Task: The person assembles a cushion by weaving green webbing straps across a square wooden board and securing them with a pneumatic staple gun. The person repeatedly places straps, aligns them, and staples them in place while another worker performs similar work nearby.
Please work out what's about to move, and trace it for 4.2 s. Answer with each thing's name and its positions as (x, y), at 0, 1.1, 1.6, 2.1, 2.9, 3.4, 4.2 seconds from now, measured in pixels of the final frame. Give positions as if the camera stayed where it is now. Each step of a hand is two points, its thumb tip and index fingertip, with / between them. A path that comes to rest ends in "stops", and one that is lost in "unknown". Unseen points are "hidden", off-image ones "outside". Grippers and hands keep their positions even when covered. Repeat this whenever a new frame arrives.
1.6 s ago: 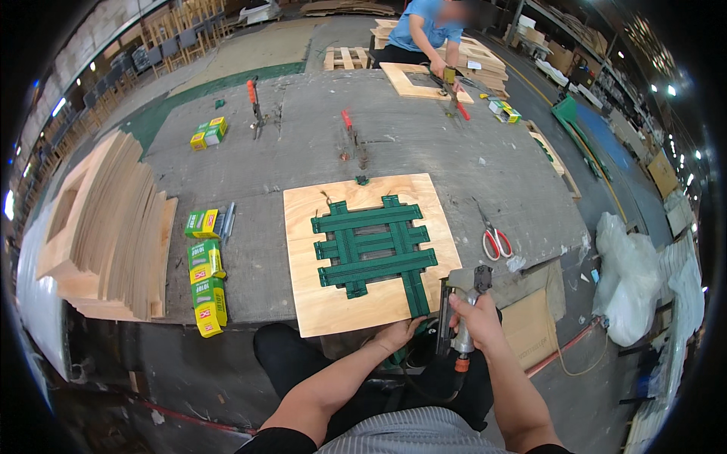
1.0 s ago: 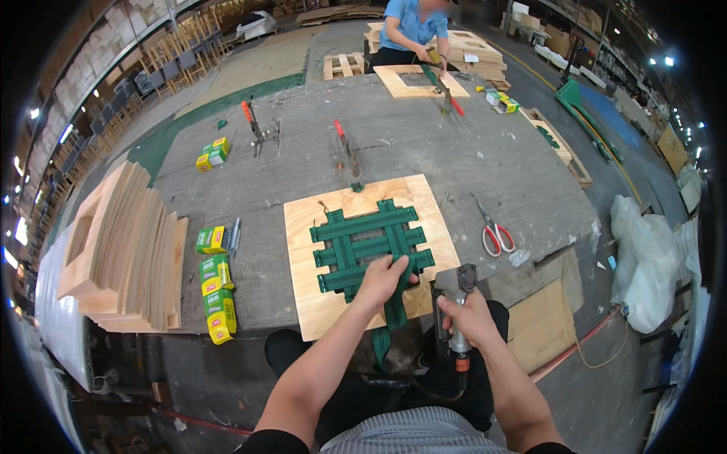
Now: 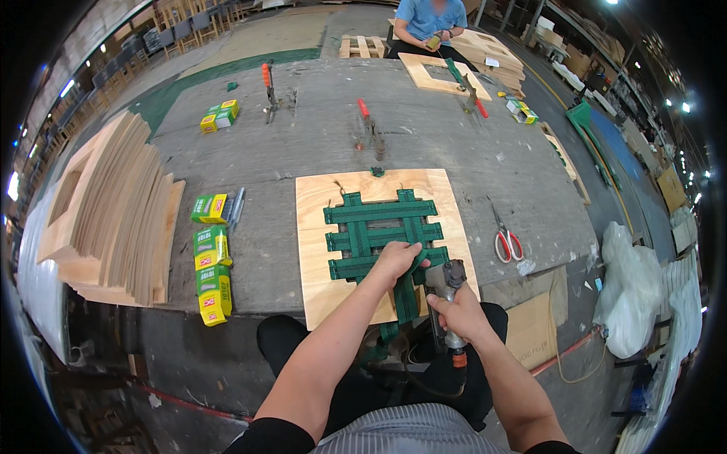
pneumatic staple gun: (448, 303) (461, 222) stops
red-handled scissors: (503, 235) (503, 235) (497, 229) (490, 263) (450, 288) (466, 277) (505, 243)
long green webbing strap: (404, 295) (416, 282) (413, 281) (399, 288) (398, 297) (386, 318) (417, 276)
left hand: (421, 243)/(425, 254) (423, 287)/(412, 293) (415, 283)/(409, 284) (400, 253)/(403, 265) (410, 260)/(413, 271) (384, 309)/(392, 306) (407, 294)/(401, 257)
right hand: (429, 298)/(438, 286) (460, 198)/(462, 211) (492, 239)/(502, 227) (482, 273)/(485, 252) (451, 298)/(450, 281) (464, 284)/(469, 267) (413, 299)/(410, 288)

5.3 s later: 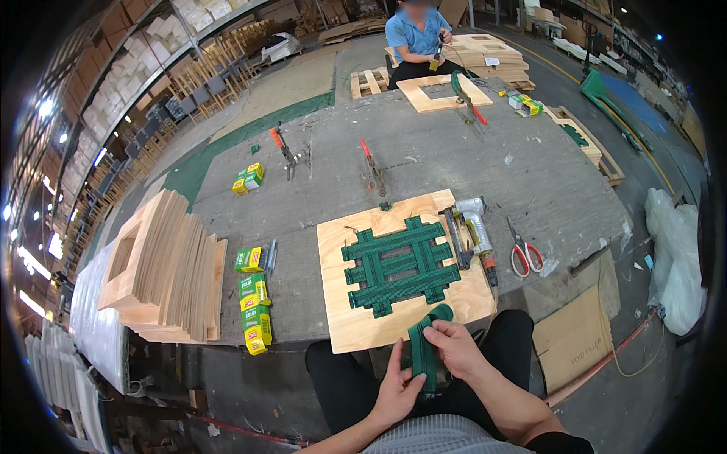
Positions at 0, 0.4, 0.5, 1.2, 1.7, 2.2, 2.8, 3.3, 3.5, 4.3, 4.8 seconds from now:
long green webbing strap: (423, 346) (420, 344) (421, 345) (405, 307) (406, 297) (391, 281) (395, 287) (400, 287) (403, 298) (402, 291) (405, 289)
left hand: (421, 373)/(407, 344) (402, 350)/(419, 345) (406, 339)/(422, 328) (390, 264)/(388, 260) (396, 272)/(389, 265) (393, 262)/(388, 262) (375, 238)/(378, 242) (384, 237)/(381, 238) (388, 238)/(387, 240) (384, 239)/(387, 245) (389, 247)/(386, 241)
right hand: (429, 328)/(421, 334) (423, 352)/(424, 355) (425, 355)/(428, 358) (423, 359)/(425, 362) (418, 334)/(420, 316) (397, 269)/(391, 270) (395, 300)/(397, 292) (399, 320)/(400, 310) (407, 277)/(406, 275) (395, 243)/(394, 237) (399, 241)/(399, 237)

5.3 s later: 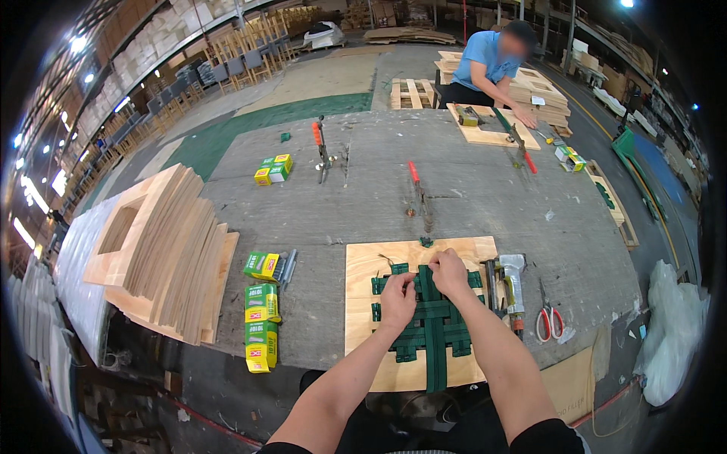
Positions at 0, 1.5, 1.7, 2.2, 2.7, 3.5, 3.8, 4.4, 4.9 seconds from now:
pneumatic staple gun: (509, 286) (509, 291) (509, 283) (455, 285) (448, 286) (442, 285) (443, 286) (453, 285) (490, 278)
left hand: (413, 280)/(413, 271) (433, 288)/(429, 267) (432, 288)/(428, 267) (434, 288)/(429, 267) (434, 288)/(430, 267) (429, 288)/(425, 279) stops
right hand: (431, 264)/(432, 262) (505, 283)/(515, 277) (502, 280)/(508, 273) (441, 263)/(446, 260) (434, 267)/(442, 260) (428, 268)/(433, 265) (429, 270)/(436, 265) (438, 267)/(444, 263) (487, 262)/(491, 267)

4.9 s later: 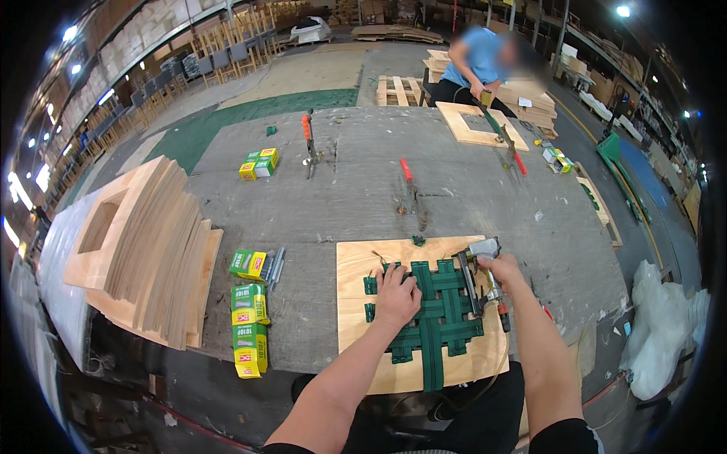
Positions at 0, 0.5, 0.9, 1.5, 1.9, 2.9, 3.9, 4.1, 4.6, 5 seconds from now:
long green webbing strap: (431, 338) (431, 338) (426, 358) (429, 390) (427, 369) (433, 377) (432, 382) (430, 379) (425, 366) (420, 362)
left hand: (418, 285)/(417, 278) (406, 321)/(408, 318) (421, 391)/(416, 379) (437, 434)/(441, 439) (412, 394)/(418, 368) (416, 384)/(440, 365) (413, 388)/(439, 371) (413, 389)/(437, 372) (416, 404)/(413, 386) (428, 388)/(429, 379)
right hand: (479, 259)/(483, 265) (515, 312)/(520, 301) (489, 373)/(490, 362) (428, 344)/(412, 348) (424, 339)/(417, 348) (427, 383)/(419, 391) (425, 392)/(418, 403) (422, 391)/(417, 400) (417, 386)/(415, 390) (415, 386)/(412, 378)

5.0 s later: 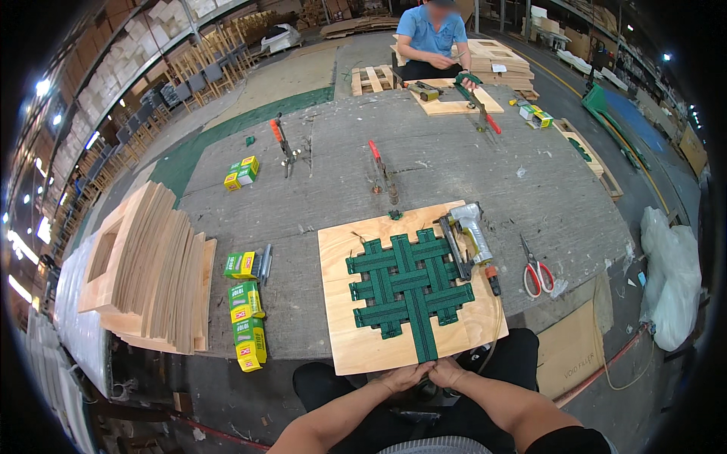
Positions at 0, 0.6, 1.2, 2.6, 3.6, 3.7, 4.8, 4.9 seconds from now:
pneumatic staple gun: (467, 239) (467, 239) (476, 241) (449, 354) (479, 359) (478, 359) (452, 351) (452, 350)
long green webbing strap: (424, 338) (428, 338) (438, 335) (440, 335) (431, 350) (431, 350) (414, 338) (414, 337)
left hand: (433, 363)/(435, 355) (437, 357)/(435, 339) (418, 348)/(427, 333) (434, 351)/(432, 335) (437, 367)/(442, 372) (437, 369)/(443, 375) (424, 287)/(431, 296) (425, 287)/(431, 295)
right hand: (424, 364)/(421, 357) (439, 376)/(444, 373) (474, 236)/(484, 230) (435, 348)/(442, 338) (459, 350)/(470, 340) (460, 351)/(470, 340) (438, 347)/(449, 333) (438, 348)/(450, 329)

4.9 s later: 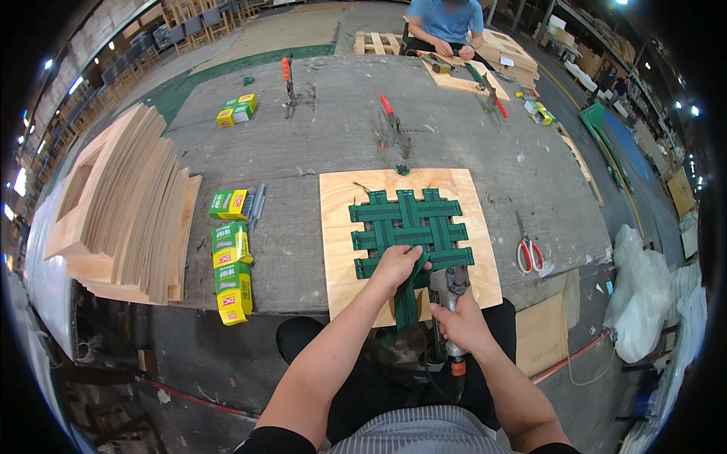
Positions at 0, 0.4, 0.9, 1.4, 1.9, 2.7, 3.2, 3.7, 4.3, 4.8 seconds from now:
pneumatic staple gun: (452, 311) (444, 313) (458, 311) (483, 236) (474, 214) stops
red-handled scissors: (526, 244) (526, 244) (526, 244) (526, 244) (526, 244) (485, 267) (448, 290) (433, 290) (505, 236) (505, 236)
long green webbing strap: (406, 297) (406, 297) (405, 301) (418, 283) (415, 285) (400, 291) (404, 303) (406, 305) (366, 352) (359, 334)
left hand: (421, 246)/(425, 256) (421, 246)/(426, 257) (419, 257)/(415, 268) (424, 296)/(415, 297) (418, 298)/(410, 300) (401, 252)/(406, 260) (409, 258)/(412, 269) (417, 267)/(418, 277) (373, 348)/(373, 339) (358, 321)/(369, 327)
right hand: (434, 309)/(445, 291) (427, 310)/(439, 287) (448, 299)/(451, 294) (476, 214)/(474, 218) (474, 211)/(481, 210) (485, 286)/(486, 258) (457, 300)/(459, 280) (445, 301)/(441, 281) (508, 239)/(517, 231) (462, 216)/(473, 214)

